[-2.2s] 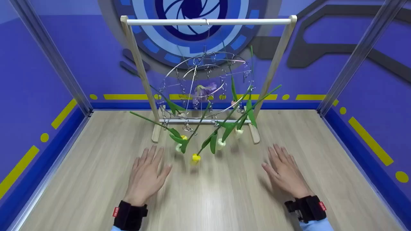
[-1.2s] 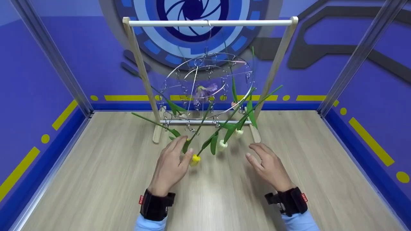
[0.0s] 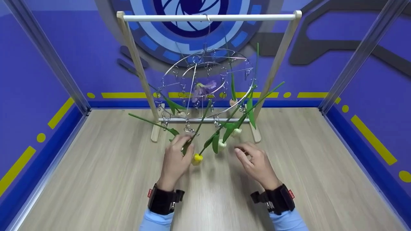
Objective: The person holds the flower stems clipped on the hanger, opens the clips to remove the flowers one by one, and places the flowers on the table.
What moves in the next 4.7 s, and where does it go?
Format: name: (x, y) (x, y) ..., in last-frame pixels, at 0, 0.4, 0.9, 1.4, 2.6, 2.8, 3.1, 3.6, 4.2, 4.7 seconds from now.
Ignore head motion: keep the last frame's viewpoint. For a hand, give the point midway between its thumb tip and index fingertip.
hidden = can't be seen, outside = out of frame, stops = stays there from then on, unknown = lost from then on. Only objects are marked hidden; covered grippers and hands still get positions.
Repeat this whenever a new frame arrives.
white tulip: (195, 133) (197, 133) (199, 132) (200, 133) (213, 135) (214, 136) stops
left hand: (195, 142) (196, 143) (197, 145) (200, 145) (213, 148) (216, 148) (216, 147) (210, 137) stops
right hand: (237, 152) (233, 154) (224, 156) (217, 154) stops

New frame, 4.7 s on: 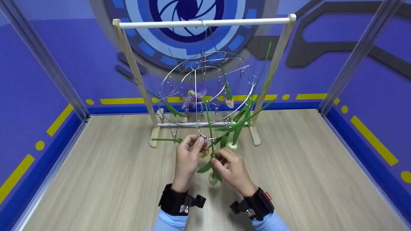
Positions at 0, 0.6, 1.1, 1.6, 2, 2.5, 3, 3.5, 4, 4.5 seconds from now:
white tulip: (212, 143) (212, 142) (213, 143) (213, 144) (212, 143) (212, 145) (212, 146) (213, 147) (216, 150) (221, 148)
right hand: (214, 160) (216, 158) (216, 158) (217, 158) (217, 158) (218, 160) (219, 161) (220, 164) (223, 166) (224, 166)

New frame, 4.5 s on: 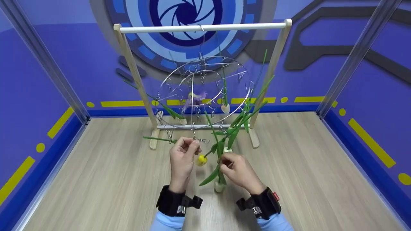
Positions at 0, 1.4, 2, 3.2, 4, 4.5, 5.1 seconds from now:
white tulip: (219, 150) (232, 151) (251, 149) (283, 144) (290, 146) (289, 154) (289, 162)
left hand: (199, 144) (212, 149) (219, 153) (227, 156) (230, 159) (232, 160) (233, 161)
right hand: (222, 168) (231, 164) (247, 159) (278, 152) (287, 150) (288, 155) (289, 161)

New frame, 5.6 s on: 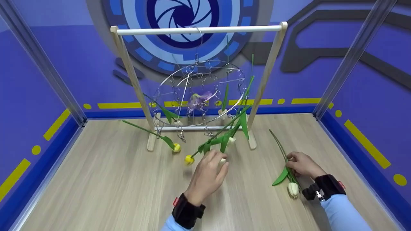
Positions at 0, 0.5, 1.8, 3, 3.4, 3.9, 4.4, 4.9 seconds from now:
left hand: (230, 162) (238, 167) (239, 166) (221, 154) (215, 150) (210, 147) (212, 149) (216, 152)
right hand: (288, 164) (290, 164) (260, 156) (231, 151) (225, 149) (219, 146) stops

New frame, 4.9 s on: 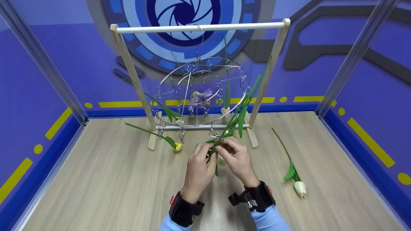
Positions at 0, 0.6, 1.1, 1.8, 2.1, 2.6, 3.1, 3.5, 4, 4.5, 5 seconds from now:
left hand: (217, 151) (216, 147) (214, 137) (213, 139) (213, 140) stops

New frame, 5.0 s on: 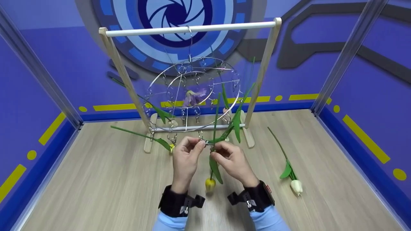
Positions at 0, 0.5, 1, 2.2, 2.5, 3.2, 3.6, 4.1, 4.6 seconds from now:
yellow tulip: (214, 143) (214, 143) (214, 143) (213, 144) (213, 144) (217, 144) (222, 144) (230, 143) (242, 142)
left hand: (205, 144) (205, 144) (204, 143) (201, 138) (206, 140) (212, 146) (216, 148) (219, 149) (224, 149)
right hand: (214, 155) (214, 155) (214, 156) (214, 158) (214, 158) (217, 156) (222, 154) (229, 152) (241, 151)

